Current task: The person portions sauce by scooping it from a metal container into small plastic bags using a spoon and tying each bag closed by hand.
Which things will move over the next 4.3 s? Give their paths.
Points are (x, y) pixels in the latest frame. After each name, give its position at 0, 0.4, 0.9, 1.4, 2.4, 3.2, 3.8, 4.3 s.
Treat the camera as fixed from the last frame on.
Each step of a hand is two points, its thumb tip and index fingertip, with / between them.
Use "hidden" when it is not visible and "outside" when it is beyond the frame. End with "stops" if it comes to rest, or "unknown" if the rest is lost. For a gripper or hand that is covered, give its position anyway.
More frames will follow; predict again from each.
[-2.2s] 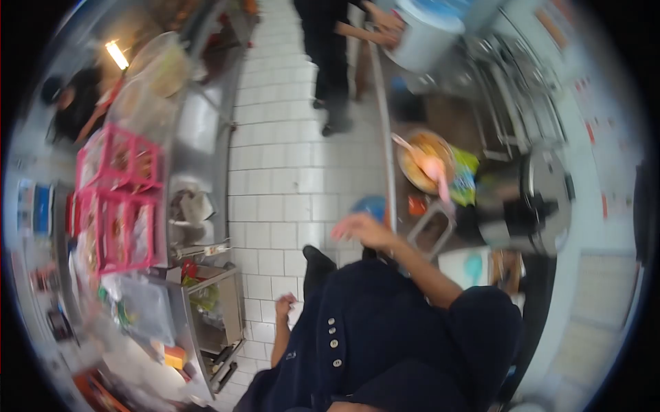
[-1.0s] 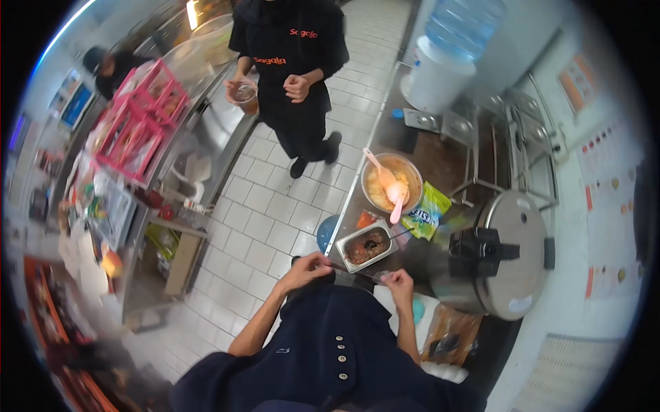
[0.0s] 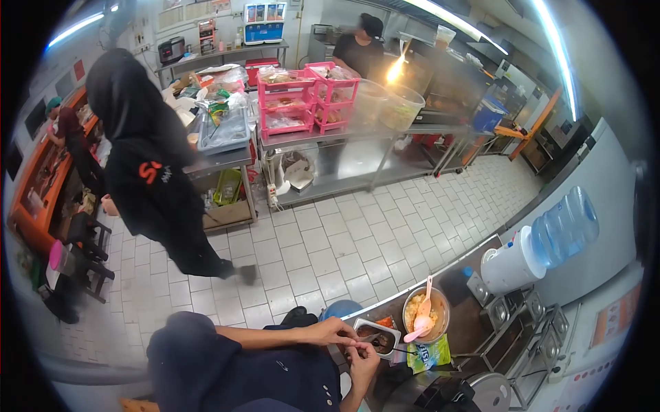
thin metal spoon: (394, 348) (394, 348) (394, 348) (394, 348) (394, 348) (381, 343) (374, 343) (372, 344)
small clear plastic bag: (353, 347) (357, 344) (353, 343) (350, 346) (365, 336) (344, 335) stops
left hand: (355, 344)/(355, 340) (358, 340)/(356, 338) (358, 343)/(350, 339) (351, 344)/(344, 341) (353, 343)/(368, 328) (353, 321)/(357, 326) stops
right hand: (351, 345)/(354, 346) (356, 342)/(354, 345) (358, 338)/(351, 346) (353, 342)/(346, 352) (376, 342)/(381, 340) (383, 349)/(381, 346) (381, 346)/(379, 346) (377, 349)/(375, 349)

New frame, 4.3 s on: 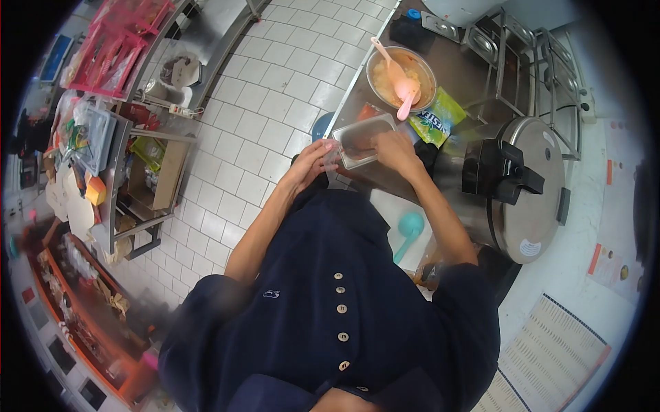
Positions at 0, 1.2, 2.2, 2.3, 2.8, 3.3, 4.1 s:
thin metal spoon: (369, 148) (383, 149) (392, 132) (391, 130) (402, 133) hidden hidden
small clear plastic bag: (331, 160) (330, 143) (360, 131) (359, 130) (359, 129) (366, 132) (362, 136)
left hand: (328, 144)/(337, 144) (340, 147)/(332, 131) (363, 146)/(370, 121) (365, 144)/(369, 118) (364, 142)/(364, 115) (368, 145)/(367, 116) (356, 128)/(358, 125)
right hand: (379, 150)/(377, 150) (398, 161)/(393, 161) (412, 141)/(406, 135) (413, 143)/(405, 135) (428, 147)/(423, 140) (374, 140)/(375, 133) (378, 136)/(383, 128)

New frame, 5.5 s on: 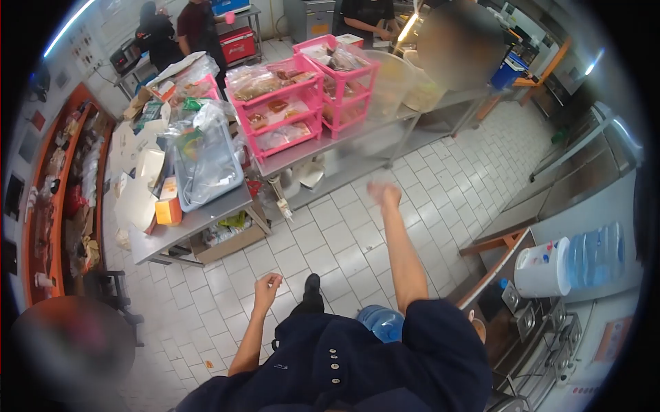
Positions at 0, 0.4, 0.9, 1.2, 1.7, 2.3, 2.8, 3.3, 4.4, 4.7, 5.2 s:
small clear plastic bag: (376, 191) (338, 154) hidden hidden hidden hidden hidden hidden hidden hidden hidden
small clear plastic bag: hidden hidden hidden hidden (438, 378) (421, 400) (412, 403) (416, 396) (416, 407) (413, 407) (414, 399)
left hand: (282, 277)/(281, 278) (289, 270)/(289, 270) (347, 312)/(342, 313) (365, 346)/(362, 345) (357, 353)/(355, 351) (397, 395)/(395, 392) (415, 401)/(414, 396) (418, 398)/(414, 393) (414, 409)/(409, 404) (412, 410)/(408, 406) (415, 401)/(408, 397)
right hand: (384, 182)/(378, 182) (347, 149)/(340, 148) (444, 393)/(438, 391) (438, 387)/(440, 386) (436, 381)/(438, 375) (428, 400)/(429, 399) (413, 401)/(416, 400) (418, 394)/(416, 393) (413, 408)/(416, 404) (412, 409)/(414, 405) (418, 398)/(413, 402)

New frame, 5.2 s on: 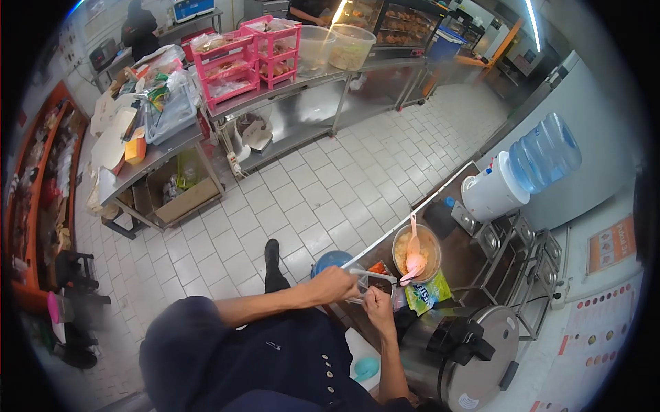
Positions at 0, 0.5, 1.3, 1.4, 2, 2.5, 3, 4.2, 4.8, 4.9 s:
thin metal spoon: (385, 287) (385, 287) (385, 287) (382, 290) (374, 293) (374, 293) (371, 291) (373, 304) stops
small clear plastic bag: (359, 293) (354, 301) (329, 285) (330, 289) (336, 295) stops
left hand: (359, 291)/(350, 289) (368, 287)/(365, 284) (337, 273)/(339, 275) (338, 275)/(341, 279) (344, 280)/(348, 284) stops
right hand: (365, 293)/(361, 302) (362, 303)/(363, 300) (394, 285)/(392, 283) (393, 286)/(391, 287) (380, 296)/(380, 297) (381, 300)/(379, 299) (378, 296)/(376, 295) (373, 318)/(370, 318) stops

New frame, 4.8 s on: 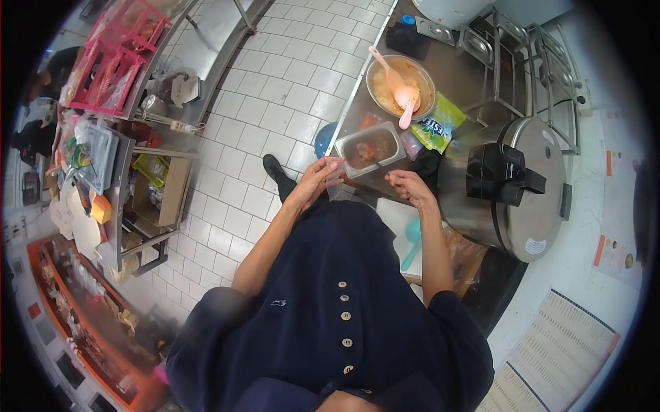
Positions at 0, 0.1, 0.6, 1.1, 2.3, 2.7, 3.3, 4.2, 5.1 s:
thin metal spoon: (378, 165) (378, 165) (380, 163) (382, 164) (389, 146) (399, 143) hidden hidden hidden
small clear plastic bag: (334, 179) (334, 179) (325, 182) (324, 159) (362, 146) (359, 144) (364, 144) (367, 154) (306, 123)
left hand: (334, 163)/(342, 162) (334, 163)/(342, 162) (324, 163)/(331, 163) (334, 159)/(332, 154) (367, 157)/(368, 133) (366, 155)/(364, 129) (371, 157)/(364, 122) (366, 143)/(368, 145) (301, 124)/(300, 117)
right hand: (391, 177)/(387, 179) (392, 177)/(387, 178) (393, 175)/(388, 177) (396, 175)/(391, 178) (411, 154)/(408, 150) (424, 153)/(422, 149) (373, 152)/(373, 145) (378, 146)/(379, 141) (317, 113)/(319, 112)

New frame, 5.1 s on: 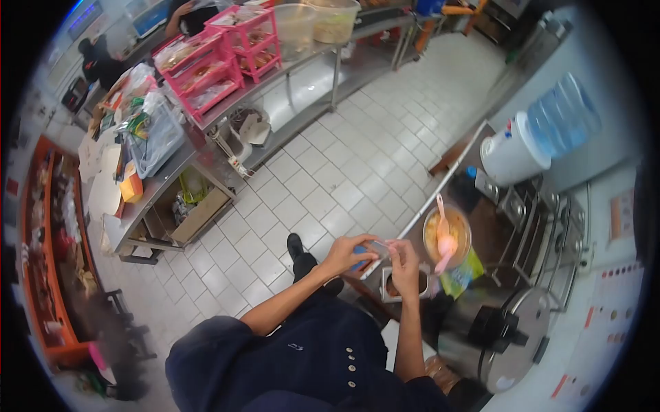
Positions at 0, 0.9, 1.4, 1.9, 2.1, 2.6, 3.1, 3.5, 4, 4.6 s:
small clear plastic bag: (377, 252) (257, 53) hidden hidden hidden hidden hidden hidden hidden hidden
small clear plastic bag: hidden hidden hidden hidden hidden (433, 288) (419, 318) (406, 316) stops
left hand: (374, 251)/(374, 244) (242, 234)/(242, 233) (285, 219)/(278, 227) (325, 262)/(321, 265) (325, 272)/(321, 275) (332, 275)/(328, 277) (415, 320)/(413, 316) (410, 313)/(409, 311) (410, 312)/(400, 309) (422, 305)/(418, 300)
right hand: (390, 249)/(391, 247) (254, 48)/(258, 48) (422, 254)/(415, 257) (432, 290)/(436, 288) (431, 291)/(435, 286) (433, 292)/(435, 290) (421, 320)/(420, 320) (409, 313)/(409, 314) (409, 310)/(404, 319) (417, 314)/(419, 320)

